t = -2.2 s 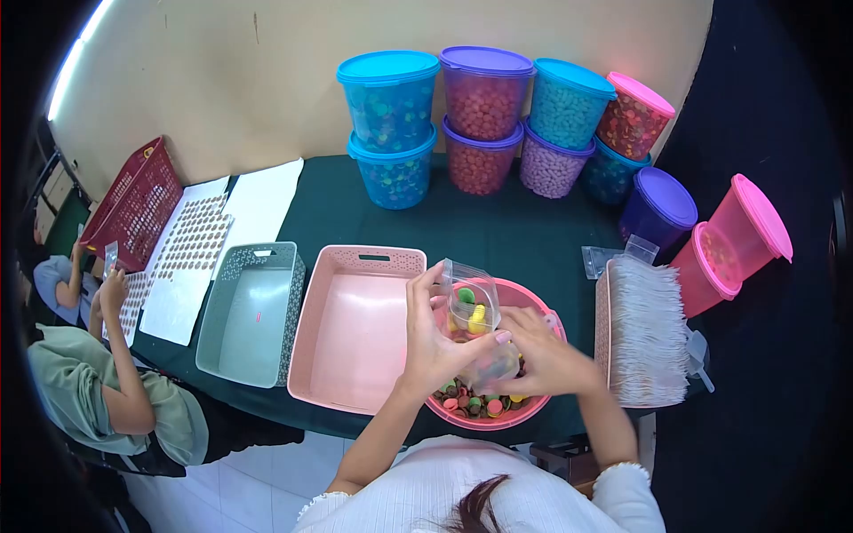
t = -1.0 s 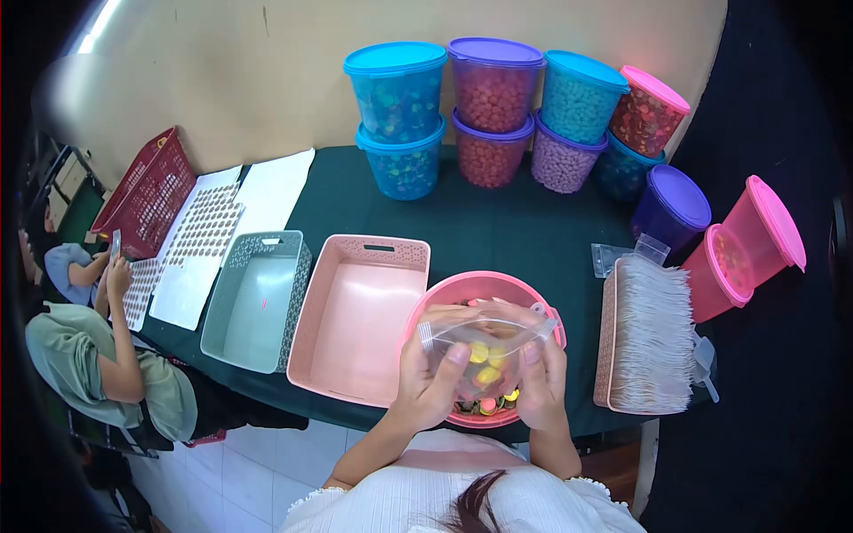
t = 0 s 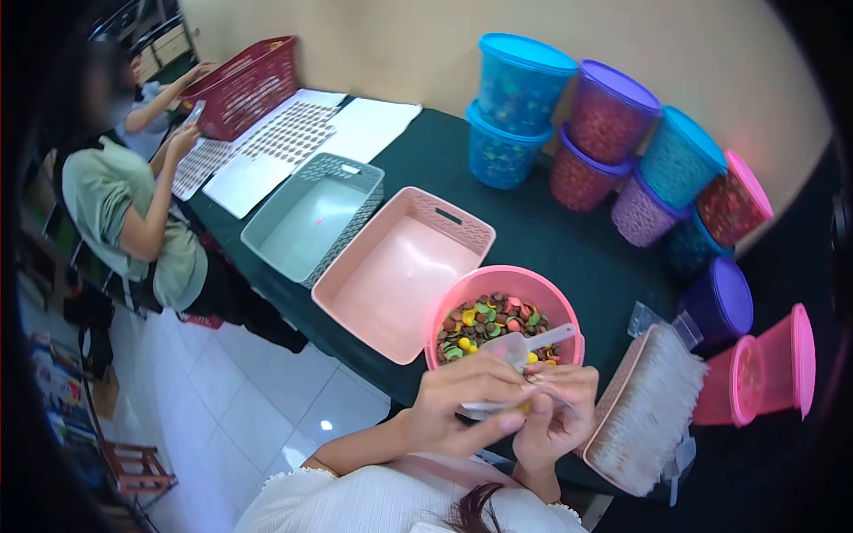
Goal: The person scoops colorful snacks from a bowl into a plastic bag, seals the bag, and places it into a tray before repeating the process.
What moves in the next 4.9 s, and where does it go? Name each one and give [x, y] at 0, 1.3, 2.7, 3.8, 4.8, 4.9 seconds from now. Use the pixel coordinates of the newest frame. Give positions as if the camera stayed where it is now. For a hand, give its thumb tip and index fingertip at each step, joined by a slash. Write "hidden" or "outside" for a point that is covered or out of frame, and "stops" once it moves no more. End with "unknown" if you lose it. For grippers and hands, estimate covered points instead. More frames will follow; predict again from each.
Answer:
clear zip plastic bag: [507, 404] [311, 247] stops
clear zip plastic bag: hidden hidden hidden [705, 405] [433, 343] [411, 320]
left hand: [517, 408]/[525, 393] [308, 205]/[311, 205] [418, 337]/[407, 361] [449, 366]/[434, 383] [406, 319]/[392, 282] [420, 329]/[413, 298]
right hand: [529, 392]/[540, 385] [369, 368]/[379, 353] [653, 431]/[654, 429] [722, 420]/[717, 419] [534, 397]/[522, 392] [525, 381]/[520, 377]

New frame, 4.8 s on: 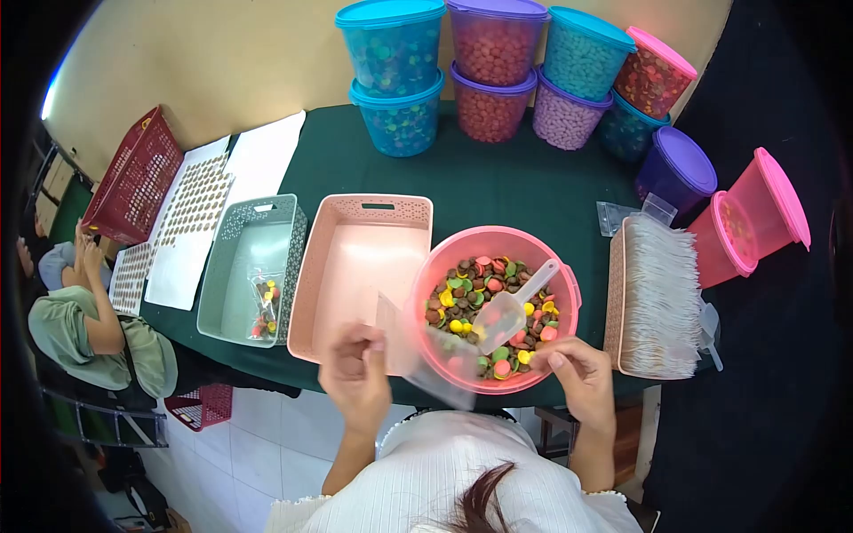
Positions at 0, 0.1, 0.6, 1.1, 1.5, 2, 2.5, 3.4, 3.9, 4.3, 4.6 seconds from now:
clear zip plastic bag: [426, 352] [392, 340] [382, 282] [322, 261] [440, 284] [527, 350] [504, 312] [502, 311] [485, 324] [431, 360] [402, 372]
translucent plastic scoop: [507, 314] [507, 314] [507, 314] [507, 314] [507, 314] [507, 314] [507, 314] [507, 314] [507, 314] [507, 314] [492, 326]
left hand: [388, 342]/[355, 314] [407, 345]/[384, 318] [368, 286]/[344, 263] [296, 279]/[298, 273] [405, 333]/[365, 308] [501, 400]/[503, 382] [492, 385]/[455, 360] [428, 291]/[422, 294] [400, 311]/[379, 296] [456, 408]/[435, 311] [413, 423]/[393, 320]
right hand: [552, 354]/[537, 354] [535, 342]/[527, 340] [518, 355]/[519, 349] [501, 362]/[498, 351] [462, 372]/[461, 364] [510, 402]/[516, 393] [554, 363]/[563, 337] [554, 328]/[554, 306] [554, 308]/[551, 286] [517, 315]/[500, 285] [531, 319]/[532, 299]

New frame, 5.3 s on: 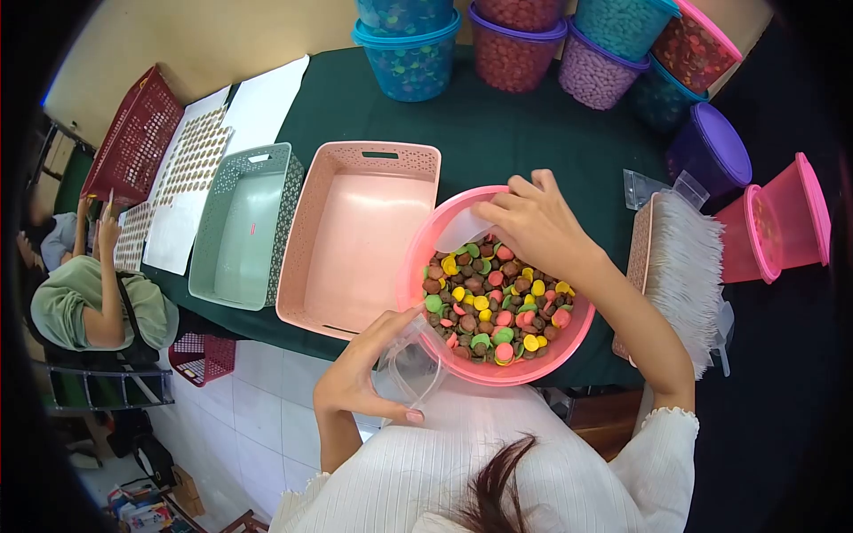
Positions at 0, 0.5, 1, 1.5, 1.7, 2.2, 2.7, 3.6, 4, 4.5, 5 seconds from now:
clear zip plastic bag: [411, 366] [411, 363] [411, 364] [411, 363] [411, 364] [357, 372] [503, 257] [505, 257] [501, 256] [495, 256] [508, 268]
translucent plastic scoop: [465, 228] [458, 239] [467, 248] [487, 290] [484, 305] [497, 297] [606, 195] hidden hidden [539, 266] [590, 223]
left hand: [418, 421]/[421, 308] [417, 420]/[422, 305] [417, 420]/[422, 305] [414, 421]/[422, 307] [414, 421]/[420, 308] [373, 456]/[340, 289] [544, 309]/[471, 203] [535, 292]/[484, 201] [514, 293]/[480, 204] [517, 292]/[474, 201] [535, 320]/[489, 210]
right hand: [501, 228]/[487, 216] [493, 232]/[491, 232] [495, 237]/[496, 235] [504, 272]/[507, 269] [500, 284]/[505, 279] [517, 266]/[526, 266] [644, 157]/[651, 168] [588, 295]/[593, 298] [557, 271]/[562, 265] [551, 245]/[560, 246] [618, 193]/[622, 214]

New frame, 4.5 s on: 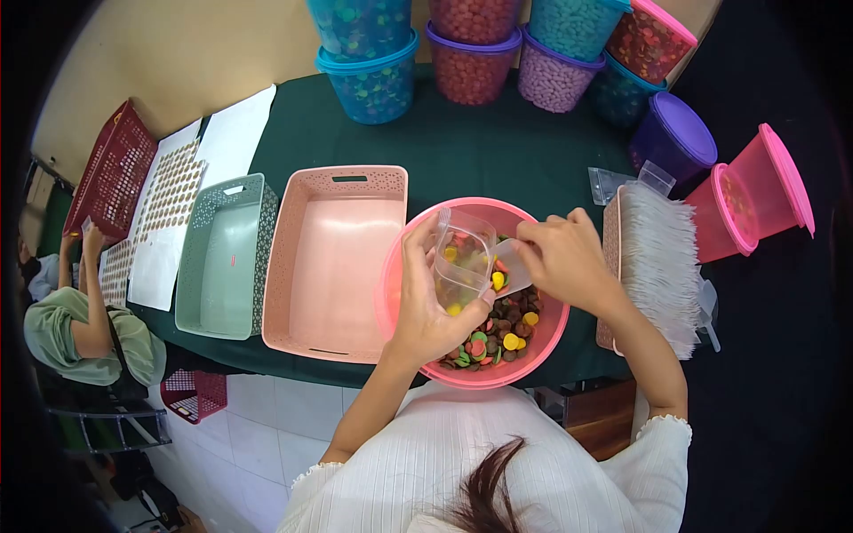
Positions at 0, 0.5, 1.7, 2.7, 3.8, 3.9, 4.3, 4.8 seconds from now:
clear zip plastic bag: [462, 263] [478, 271] [353, 301] [380, 348] [422, 335] [427, 326] [485, 338] [457, 397]
translucent plastic scoop: [508, 268] [551, 222] [500, 243] [440, 302] [523, 220] [505, 284] [472, 302] [472, 302]
left hand: [487, 294]/[438, 214] [508, 318]/[452, 220] [254, 278]/[326, 205] [299, 302]/[375, 272] [339, 305]/[418, 268] [335, 297]/[411, 262] [417, 330]/[452, 311] [397, 437]/[420, 423]
right hand: [517, 247]/[526, 247] [574, 189]/[582, 209] [518, 232]/[524, 226] [450, 276]/[458, 277] [560, 200]/[572, 203] [529, 265]/[538, 263] [502, 323]/[473, 295] [477, 410]/[445, 402]

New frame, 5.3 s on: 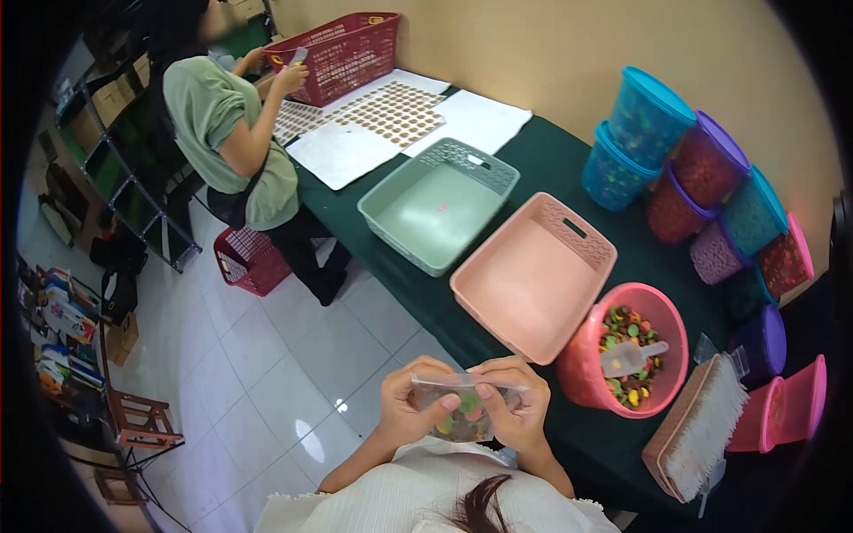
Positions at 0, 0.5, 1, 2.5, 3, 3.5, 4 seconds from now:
clear zip plastic bag: [464, 406] [385, 351] [394, 270] [442, 218] stops
left hand: [452, 390]/[455, 383] [351, 321]/[355, 315] [373, 232]/[367, 233] [447, 187]/[449, 151] [533, 377]/[538, 377] [624, 475]/[627, 475] [666, 459]/[668, 456]
right hand: [476, 388]/[475, 378] [362, 317]/[363, 299] [377, 225]/[375, 214] [454, 324]/[483, 326] [494, 471]/[510, 467] [605, 495]/[617, 489] [725, 481]/[726, 479]

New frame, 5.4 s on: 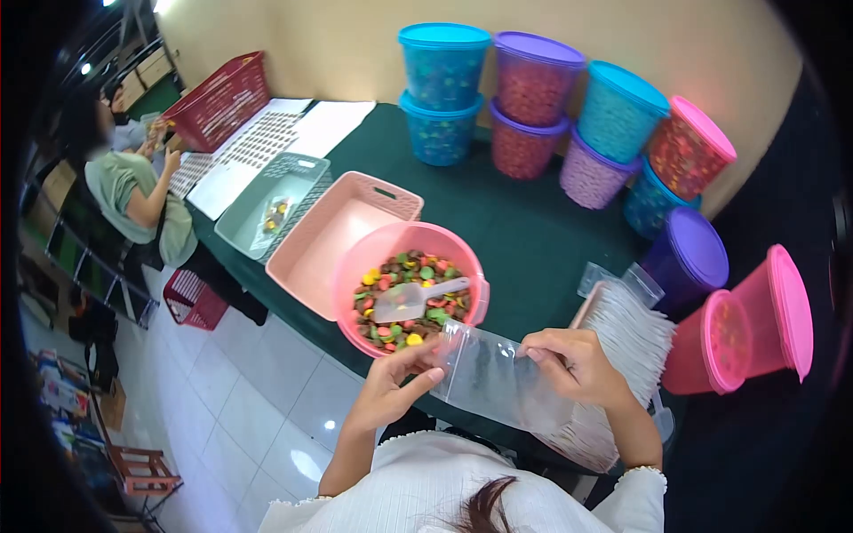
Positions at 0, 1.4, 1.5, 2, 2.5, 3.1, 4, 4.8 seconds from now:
clear zip plastic bag: [500, 380] [329, 231] [329, 232] [331, 227] [331, 242] [302, 253] [309, 284] [315, 282]
translucent plastic scoop: [408, 301] [408, 301] [408, 301] [408, 301] [408, 301] [408, 301] [418, 283] [420, 331]
left hand: [436, 374]/[440, 340] [279, 220]/[277, 204] [290, 200]/[294, 177] [318, 211]/[318, 188] [309, 216]/[307, 220] [299, 298]/[312, 217] [284, 313]/[330, 263] [288, 309]/[339, 263]
right hand: [531, 356]/[524, 351] [335, 282]/[342, 269] [333, 282]/[338, 268] [337, 270]/[346, 261] [356, 267]/[359, 252] [333, 275]/[336, 251] [422, 288]/[434, 287] [434, 338]/[437, 344]

